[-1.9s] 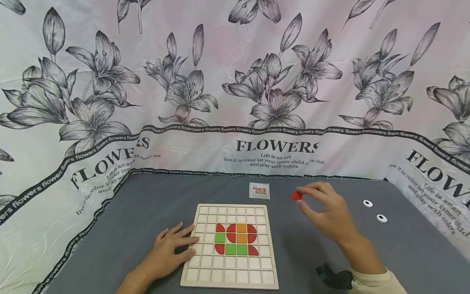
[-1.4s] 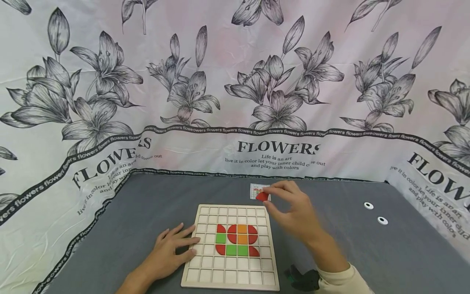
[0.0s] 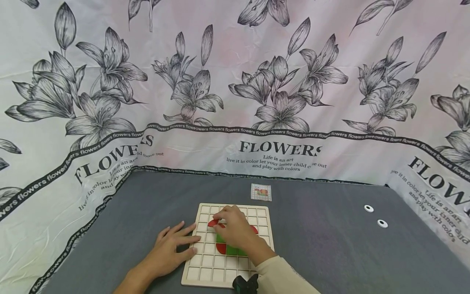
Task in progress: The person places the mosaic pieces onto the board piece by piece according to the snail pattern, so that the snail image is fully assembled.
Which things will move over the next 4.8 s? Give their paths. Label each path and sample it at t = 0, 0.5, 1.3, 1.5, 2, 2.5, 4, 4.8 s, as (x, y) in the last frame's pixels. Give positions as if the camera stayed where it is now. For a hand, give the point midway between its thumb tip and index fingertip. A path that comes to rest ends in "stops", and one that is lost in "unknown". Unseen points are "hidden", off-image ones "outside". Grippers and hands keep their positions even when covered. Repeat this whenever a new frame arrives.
white round eye piece with black pupil: (383, 223) (383, 223) (383, 223) (383, 223) (383, 223) hidden (376, 225) (365, 213)
right hand: (216, 221) (217, 224) (236, 203) (255, 194) (314, 181) (358, 189) (376, 222) (365, 211)

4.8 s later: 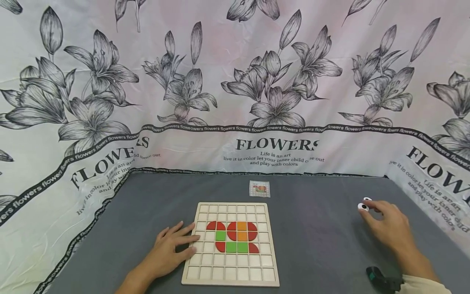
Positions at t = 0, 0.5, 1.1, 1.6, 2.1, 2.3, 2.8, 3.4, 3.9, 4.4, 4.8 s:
white round eye piece with black pupil: (363, 207) (342, 200) (299, 198) (252, 201) (230, 207) (226, 208) (222, 213) stops
right hand: (363, 205) (341, 199) (299, 198) (253, 201) (231, 205) (227, 207) (223, 212) (226, 211) (240, 197) (276, 189) (312, 187)

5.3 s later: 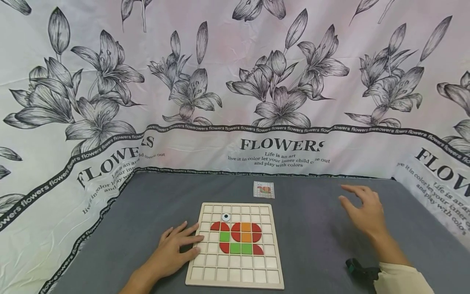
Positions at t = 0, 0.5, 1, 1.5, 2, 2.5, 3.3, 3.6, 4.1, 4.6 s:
white round eye piece with black pupil: (374, 203) (375, 202) (368, 208) (367, 209) (365, 213) (358, 201) (319, 182) (281, 183) (233, 195) (220, 204)
right hand: (344, 192) (370, 197) (374, 203) (368, 207) (366, 210) (358, 199) (318, 182) (283, 183) (235, 195) (223, 203)

